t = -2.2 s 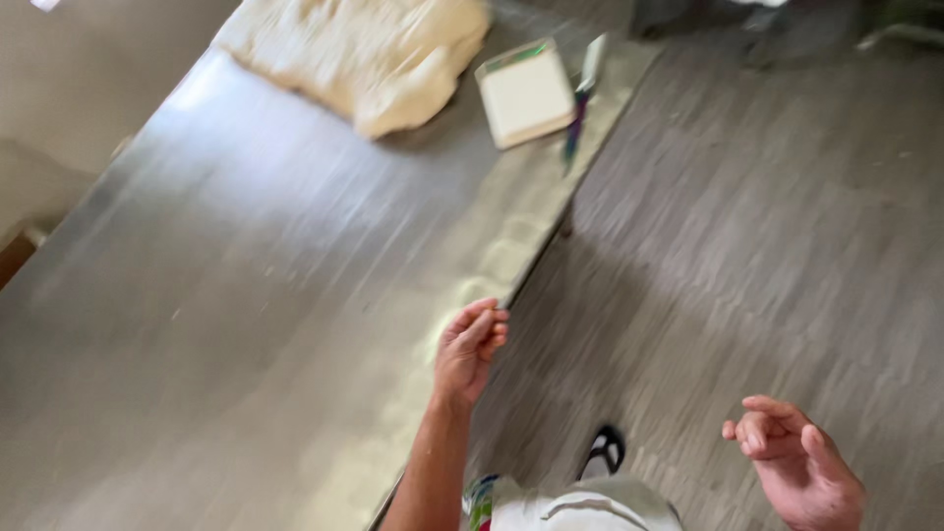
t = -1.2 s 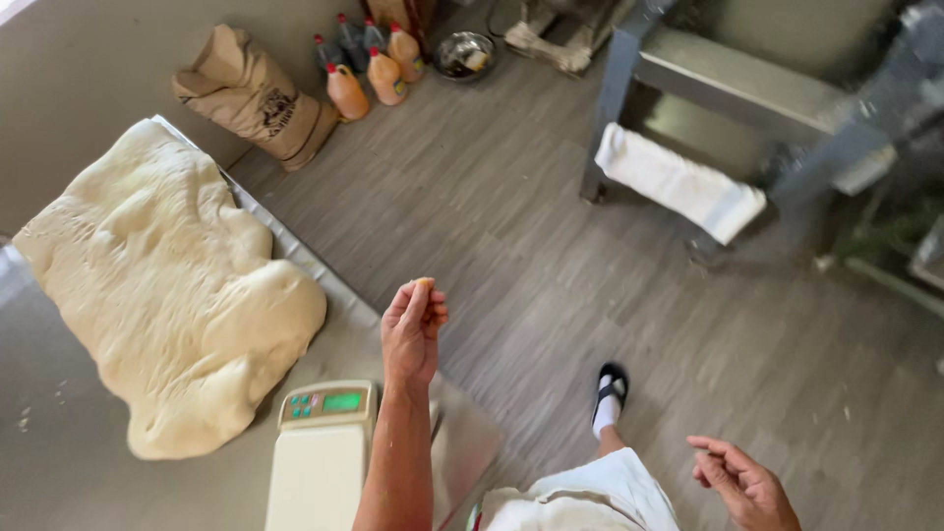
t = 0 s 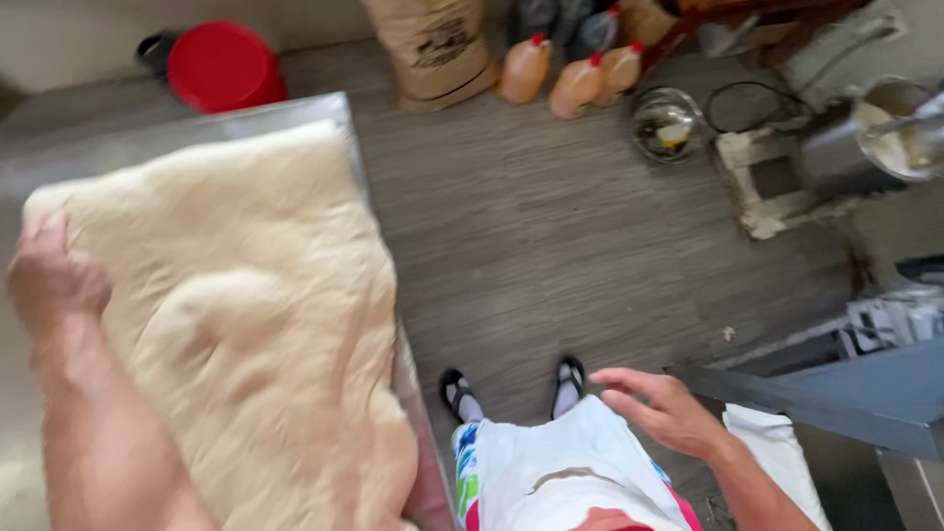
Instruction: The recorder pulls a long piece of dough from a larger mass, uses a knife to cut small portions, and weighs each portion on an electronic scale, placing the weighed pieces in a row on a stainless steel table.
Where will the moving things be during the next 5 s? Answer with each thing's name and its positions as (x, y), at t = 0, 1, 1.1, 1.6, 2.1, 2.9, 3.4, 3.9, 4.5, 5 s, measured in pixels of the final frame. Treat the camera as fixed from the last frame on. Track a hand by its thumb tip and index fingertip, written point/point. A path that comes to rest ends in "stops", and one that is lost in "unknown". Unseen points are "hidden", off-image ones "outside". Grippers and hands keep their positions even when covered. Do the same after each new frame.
left hand: (63, 260)/(68, 240) (176, 232)/(167, 200) (194, 217)/(182, 193) (219, 337)/(211, 290) (314, 452)/(299, 429) outside (303, 441)/(228, 482) (220, 366)/(133, 392) (347, 170)/(291, 145) (321, 334)/(267, 379)
right hand: (614, 395)/(602, 377) (519, 252)/(500, 244) (500, 260)/(482, 254) (491, 231)/(472, 224) (524, 230)/(505, 224) (442, 245)/(423, 248) (432, 249)/(415, 247) (462, 226)/(436, 210) (408, 124)/(384, 121) (326, 164)/(304, 176)

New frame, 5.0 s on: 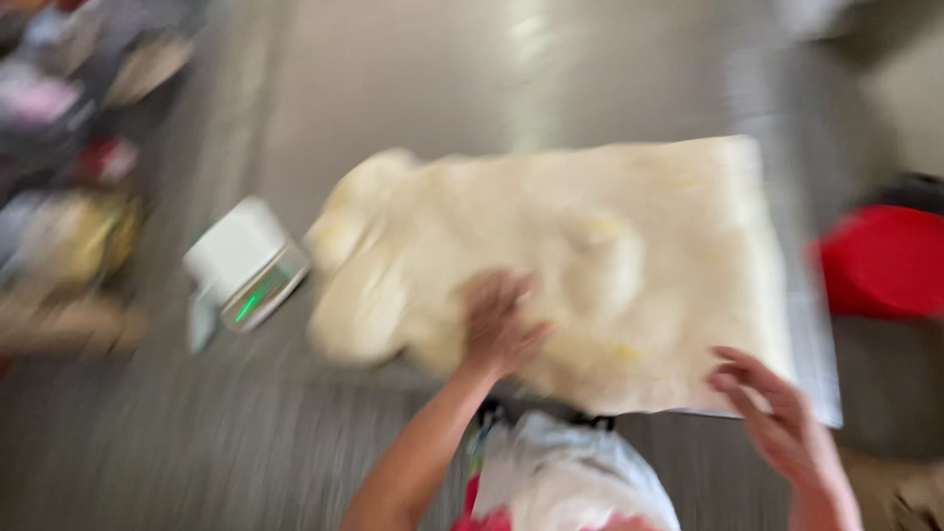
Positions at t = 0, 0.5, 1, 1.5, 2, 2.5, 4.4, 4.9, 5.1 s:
iridescent knife with white handle: (201, 313) (201, 313) (201, 313) (201, 313) (218, 263) (229, 268) (357, 296) (359, 270) (359, 270)
white electronic kitchen scale: (246, 263) (246, 263) (246, 263) (246, 263) (246, 263) (246, 263) (246, 263) (239, 252) (238, 243)
left hand: (552, 319)/(527, 268) (456, 314)/(426, 259) (389, 319)/(358, 271) (362, 332)/(341, 294) (236, 296)/(211, 272) (239, 278)/(237, 262) (377, 332)/(347, 286) (261, 319)/(255, 320) (253, 300)/(249, 297)
right hand: (724, 380)/(715, 350) (632, 360)/(637, 336) (478, 329)/(478, 299) (417, 302)/(410, 275) (374, 328)/(373, 304) (369, 219)/(366, 197) unknown

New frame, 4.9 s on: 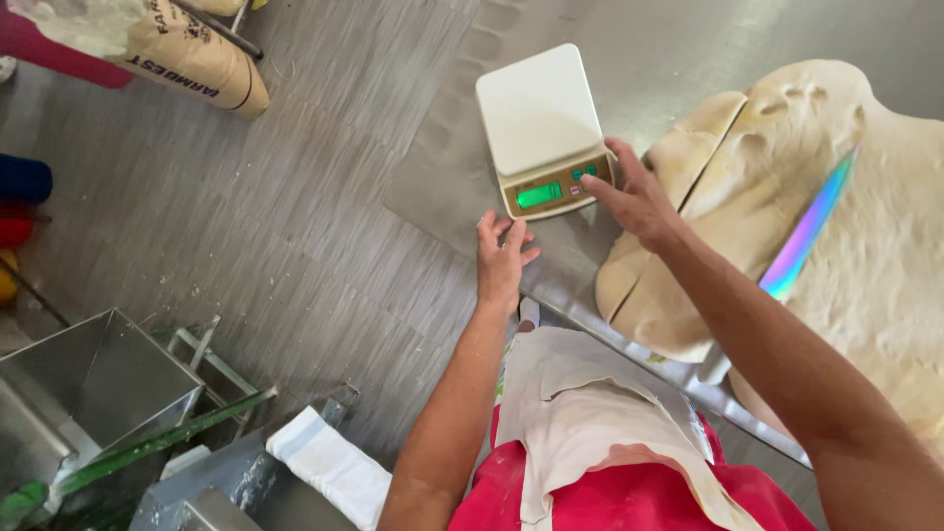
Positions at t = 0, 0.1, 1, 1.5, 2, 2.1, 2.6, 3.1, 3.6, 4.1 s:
white electronic kitchen scale: (546, 131) (539, 114) (530, 30) stops
long strip of dough: (671, 174) (671, 174) (664, 225) (687, 222) (544, 210) (519, 217) (581, 204) (558, 237) (549, 254) (571, 267)
left hand: (519, 221)/(494, 208) (515, 191)/(497, 177) (618, 306)/(612, 282) (522, 254)/(527, 235) (510, 217)/(514, 165) (566, 240)/(576, 180) (508, 200)/(500, 159) (515, 158)/(491, 107) (511, 131)/(486, 73) (409, 175)/(405, 155)
right hand: (587, 183)/(603, 143) (568, 167)/(592, 129) (685, 164)/(734, 123) (728, 194)/(790, 123) (591, 233)/(608, 166) (594, 232)/(599, 175) (525, 213)/(522, 160) (532, 229)/(527, 208) (526, 258)/(522, 234) (435, 203)/(441, 156)

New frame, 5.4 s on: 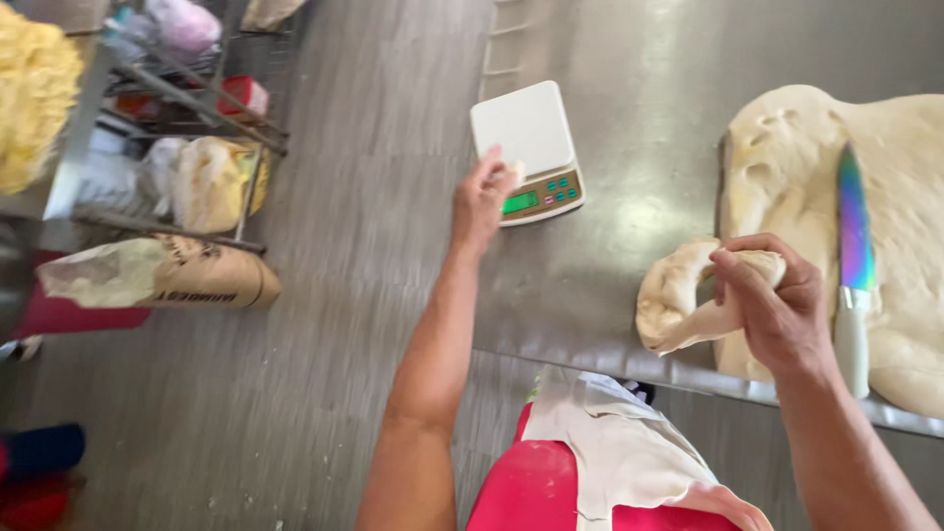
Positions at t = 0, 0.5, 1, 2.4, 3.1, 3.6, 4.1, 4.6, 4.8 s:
long strip of dough: (686, 288) (674, 269) (668, 263) (674, 326) (670, 301) (659, 255) (665, 275) (664, 253) (662, 283)
small dough piece: (513, 173) outside stops
small dough piece: hidden hidden hidden hidden (606, 255) (588, 107) outside hidden hidden
left hand: (514, 177)/(504, 154) (522, 156)/(496, 119) (507, 152)/(489, 126) outside (611, 252)/(610, 229) (611, 120)/(596, 119) outside (667, 207)/(667, 191) (656, 228)/(655, 210)
right hand: (728, 263)/(723, 259) (708, 225)/(705, 230) (695, 213)/(692, 219) (658, 346)/(662, 333) (603, 285)/(599, 261) (624, 259)/(620, 250) (650, 261)/(652, 260) (627, 249)/(692, 177) (616, 257)/(622, 245)

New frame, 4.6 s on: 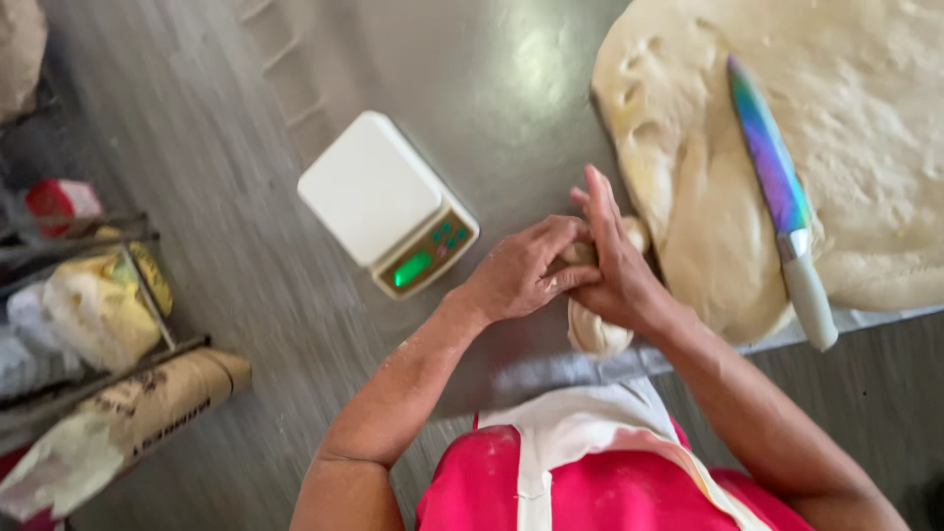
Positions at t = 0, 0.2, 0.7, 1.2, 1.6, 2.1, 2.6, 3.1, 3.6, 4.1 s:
long strip of dough: (602, 288) (613, 320) (611, 311) (607, 294) (610, 306) (599, 301) (589, 296) (597, 294) (594, 303) (577, 283)
small dough piece: hidden hidden (496, 54) hidden hidden hidden hidden hidden outside outside
small dough piece: hidden hidden hidden hidden (554, 283) (482, 71) (476, 17) outside outside outside
small dough piece: hidden hidden hidden hidden hidden hidden hidden (542, 270) (434, 2) outside
left hand: (583, 245)/(576, 218) (583, 290)/(573, 268) (473, 18)/(488, 26) outside (571, 284)/(571, 262) (478, 36)/(473, 35) outside (554, 314)/(536, 290) outside (450, 21)/(454, 26)
right hand: (561, 279)/(595, 183) (554, 289)/(554, 273) (577, 284)/(580, 267) (602, 287)/(643, 210) (562, 302)/(549, 256) (573, 296)/(566, 281) (587, 290)/(627, 203) (548, 290)/(544, 296) (575, 285)/(576, 266) (569, 287)/(588, 196)

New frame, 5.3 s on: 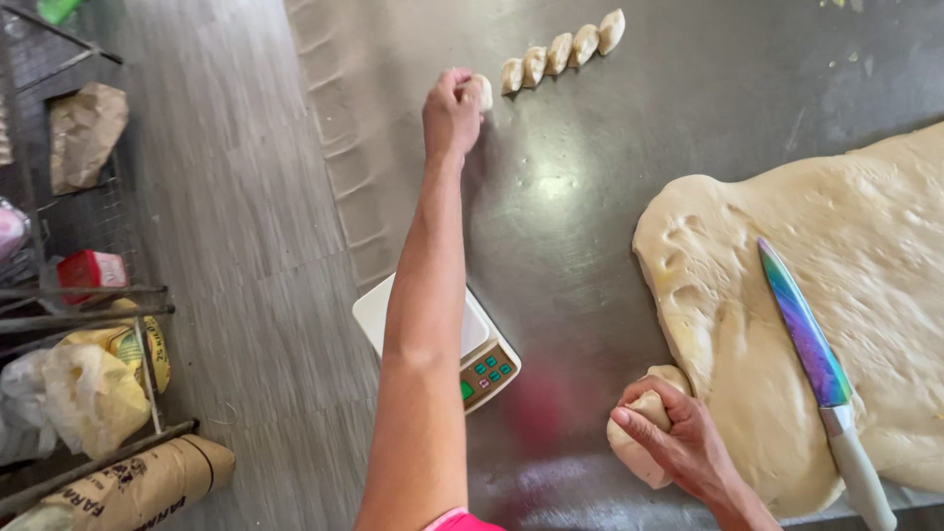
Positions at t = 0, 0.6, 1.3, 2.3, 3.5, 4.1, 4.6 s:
long strip of dough: (646, 425) outside outside outside outside outside outside
small dough piece: (481, 93) (500, 108) stops
left hand: (477, 84)/(472, 77) outside outside outside outside outside outside
right hand: (617, 414)/(623, 412) outside outside unknown

